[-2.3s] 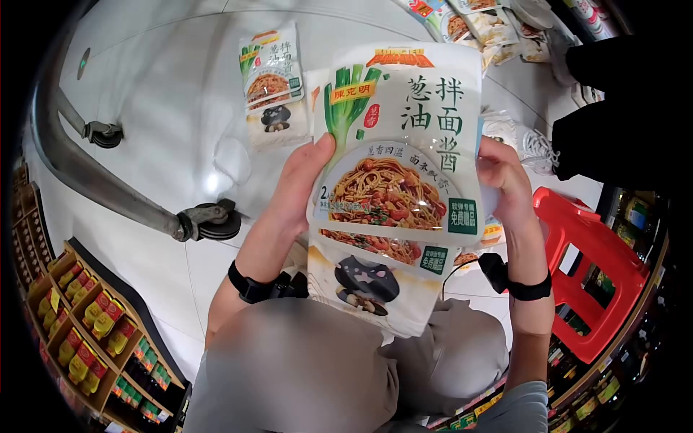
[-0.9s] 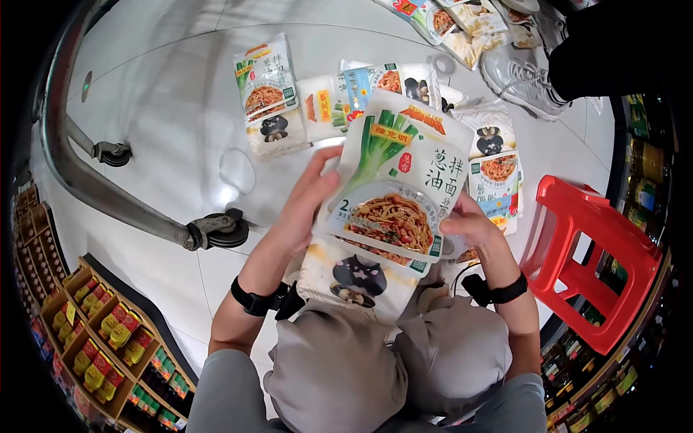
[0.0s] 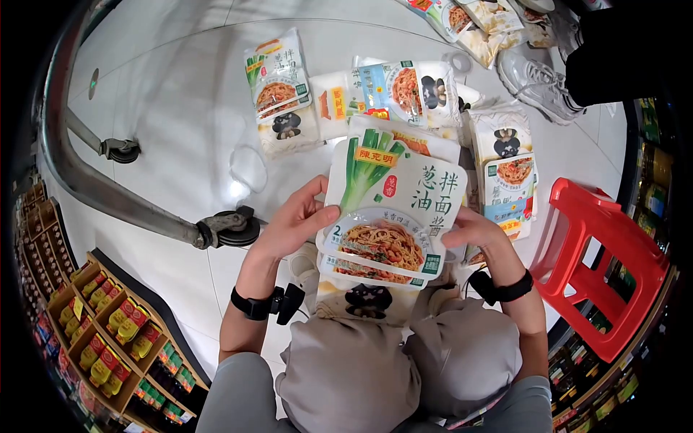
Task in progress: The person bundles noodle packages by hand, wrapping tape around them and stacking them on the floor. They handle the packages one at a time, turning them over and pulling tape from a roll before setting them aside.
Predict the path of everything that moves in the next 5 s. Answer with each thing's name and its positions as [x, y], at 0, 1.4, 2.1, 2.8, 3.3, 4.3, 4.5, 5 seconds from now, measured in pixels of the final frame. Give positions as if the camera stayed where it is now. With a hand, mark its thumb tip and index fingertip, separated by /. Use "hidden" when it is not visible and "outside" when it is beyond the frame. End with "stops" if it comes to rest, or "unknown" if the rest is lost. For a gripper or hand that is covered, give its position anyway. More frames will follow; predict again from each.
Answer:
noodle pack bundled with green scallion sauce pouches: [388, 222] [380, 219] [379, 226] [381, 228] [385, 226] [447, 261] [458, 270] [477, 302]
clear tape roll: hidden [437, 264] [434, 266] [437, 268] [437, 271] hidden hidden [435, 208]
left hand: [337, 207]/[346, 181] [299, 184]/[290, 186] [323, 207]/[329, 200] [332, 213]/[338, 213] [356, 229]/[369, 204] [421, 272]/[441, 244] [438, 285]/[460, 255] [487, 307]/[503, 283]
right hand: [439, 241]/[416, 204] [427, 245]/[401, 211] [424, 242]/[400, 210] [424, 249]/[399, 215] [422, 254]/[401, 217] [454, 206]/[443, 202] [471, 221]/[452, 220] [431, 231]/[424, 192]

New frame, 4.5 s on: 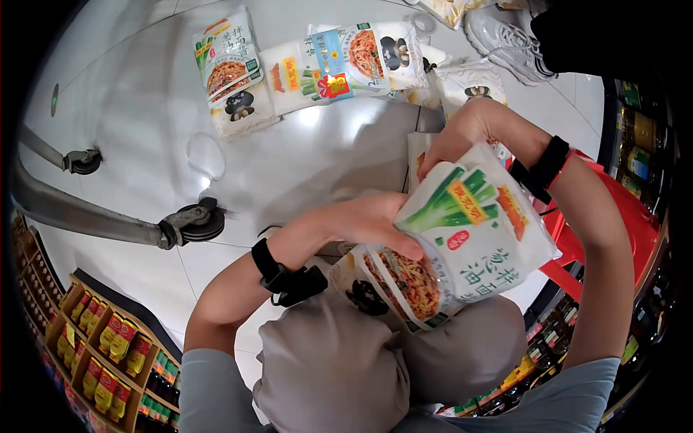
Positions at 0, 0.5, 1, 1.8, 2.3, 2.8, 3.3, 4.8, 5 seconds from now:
noodle pack bundled with green scallion sauce pouches: [439, 240] [465, 275] [471, 283] [442, 230] [417, 162] [418, 118] [388, 189] [340, 161] [330, 174]
clear tape roll: hidden [405, 172] [387, 182] [581, 207] [499, 210] hidden hidden [408, 167] [382, 174]
left hand: [418, 260]/[439, 223] [477, 281]/[492, 251] [466, 270]/[466, 249] [421, 214]/[434, 201] [415, 173]/[399, 135] [387, 177]/[383, 153] [388, 184]/[388, 170] [312, 161]/[319, 157] [304, 172]/[310, 167]
right hand: [447, 186]/[427, 186] [403, 199]/[391, 156] [388, 211]/[373, 168] [639, 224]/[569, 142] [481, 231]/[479, 191] [390, 175]/[384, 158] [410, 193]/[390, 172] [417, 157]/[409, 160] [394, 174]/[385, 175]

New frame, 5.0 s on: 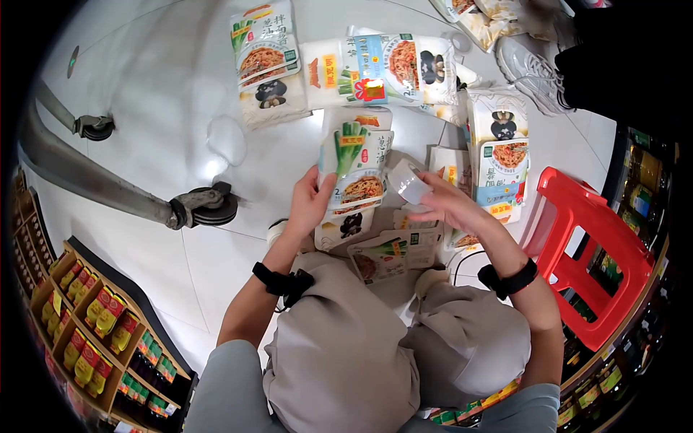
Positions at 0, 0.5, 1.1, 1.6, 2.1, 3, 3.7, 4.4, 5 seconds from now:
noodle pack bundled with green scallion sauce pouches: [355, 175] [355, 165] [356, 166] [354, 170] [357, 170] [383, 189] [392, 188] [392, 184] [386, 176]
clear tape roll: [410, 183] [366, 187] [372, 176] [370, 179] [373, 186] [406, 200] [409, 202] [405, 200] [397, 188]
left hand: [331, 170]/[336, 166] [345, 178]/[337, 168] [340, 166]/[336, 162] [336, 167]/[338, 166] [331, 162]/[330, 163] [367, 176]/[374, 169] [364, 174]/[361, 155] [360, 165]/[369, 172] [345, 155]/[344, 143]
right hand: [422, 184]/[412, 184] [360, 202]/[359, 187] [372, 182]/[365, 163] [363, 190]/[364, 169] [370, 199]/[370, 175] [403, 212]/[407, 188] [407, 213]/[411, 190] [403, 210]/[408, 189] [395, 197]/[397, 181]

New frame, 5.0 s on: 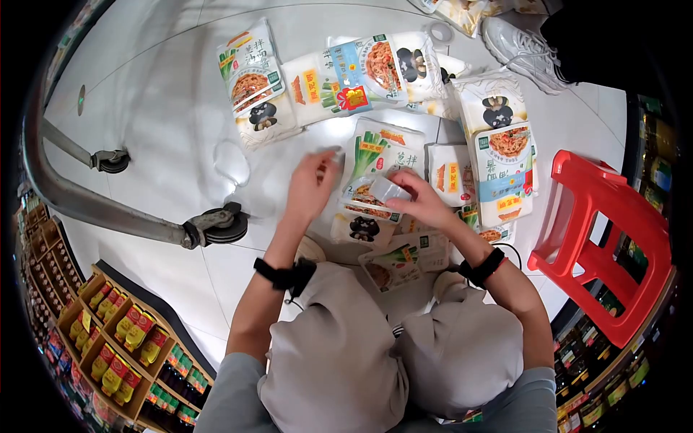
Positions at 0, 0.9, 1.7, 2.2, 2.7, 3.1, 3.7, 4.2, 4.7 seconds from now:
noodle pack bundled with green scallion sauce pouches: [377, 182] [377, 182] [377, 182] [377, 182] [384, 182] [388, 191] [373, 200] [406, 220] [449, 247]
clear tape roll: [391, 193] [428, 223] [435, 206] [432, 210] [428, 214] [426, 217] [434, 225] hidden hidden
left hand: [335, 166]/[334, 154] [343, 195]/[341, 200] [299, 165]/[309, 156] [334, 185]/[335, 167] [366, 176]/[345, 160] [375, 180]/[367, 169] [357, 194]/[363, 178] [358, 218]/[395, 183] [421, 242]/[444, 216]
right hand: [389, 203]/[392, 186] [424, 240]/[427, 224] [424, 203]/[441, 205] [420, 190]/[445, 195] [425, 195]/[424, 184] [418, 193]/[411, 188] [421, 216]/[417, 212] [444, 191]/[426, 187] [467, 154]/[439, 157]

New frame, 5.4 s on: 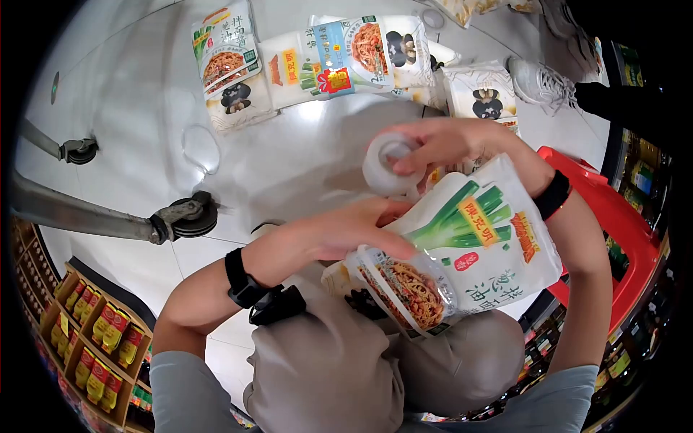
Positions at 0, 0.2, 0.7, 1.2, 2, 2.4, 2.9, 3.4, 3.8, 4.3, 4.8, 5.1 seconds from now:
noodle pack bundled with green scallion sauce pouches: [446, 254] [447, 260] [449, 266] [441, 263] [421, 250] [415, 211] [332, 155] [318, 164] [309, 170] [345, 193] [350, 191] [438, 232]
clear tape roll: [393, 163] [393, 157] [361, 172] [419, 183] [468, 309] [504, 271] [493, 225] [494, 221] [481, 204] hidden hidden hidden
left hand: [414, 262]/[432, 222] [399, 257]/[428, 226] [422, 254]/[434, 226] [422, 236]/[439, 219] [402, 228]/[417, 214] [375, 184]/[396, 172] [263, 137]/[295, 117] [249, 150]/[285, 136] [245, 158]/[278, 138] [275, 180]/[310, 155] [284, 172]/[322, 155] [343, 216]/[393, 195]
right hand: [399, 168]/[383, 166] [381, 148]/[374, 144] [379, 161]/[349, 154] [414, 173]/[382, 160] [472, 283]/[439, 276] [517, 274]/[467, 253] [502, 217]/[472, 204] [479, 206]/[460, 211] [454, 193]/[454, 196] [366, 193]/[351, 166] [358, 159]/[349, 149] [489, 158]/[471, 118]

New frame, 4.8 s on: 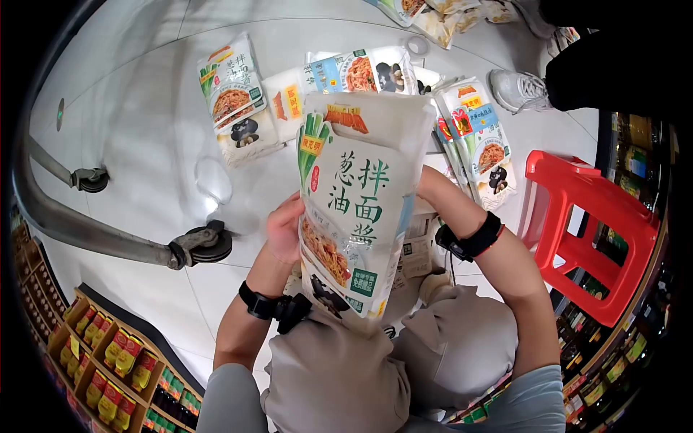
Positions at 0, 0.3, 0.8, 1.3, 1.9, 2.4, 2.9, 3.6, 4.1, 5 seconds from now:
noodle pack bundled with green scallion sauce pouches: [355, 211] [431, 238] [347, 148] [356, 186] [248, 142] [238, 110] [235, 107] [232, 102] [232, 108] [232, 108]
clear tape roll: hidden hidden [455, 209] [434, 202] [316, 153] [400, 79] [447, 174] [442, 154] [420, 222] hidden
noodle pack with blue label: [341, 78] [341, 78] [341, 78] [341, 78] [341, 78] [337, 93] [361, 125] [366, 126] [359, 160] [333, 223]
loose scallion sauce pouch: [391, 269] [391, 269] [391, 269] [391, 269] [391, 269] [391, 269] [391, 269] [391, 269] [391, 269] [353, 267]
left hand: [297, 198]/[328, 182] [350, 231]/[392, 211] [291, 154]/[312, 132] [316, 170]/[332, 163] [201, 137]/[231, 129] [214, 101]/[198, 99] [272, 124]/[261, 95] [242, 121]/[255, 104] [332, 215]/[330, 184] [325, 314]/[312, 282]
right hand: [359, 183]/[351, 175] [471, 170]/[454, 137] [442, 180]/[390, 131] [409, 183]/[377, 183] [263, 125]/[274, 132] [374, 77]/[374, 59] [422, 145]/[417, 135] [415, 129]/[408, 116] [402, 193]/[405, 183] [381, 256]/[372, 251]

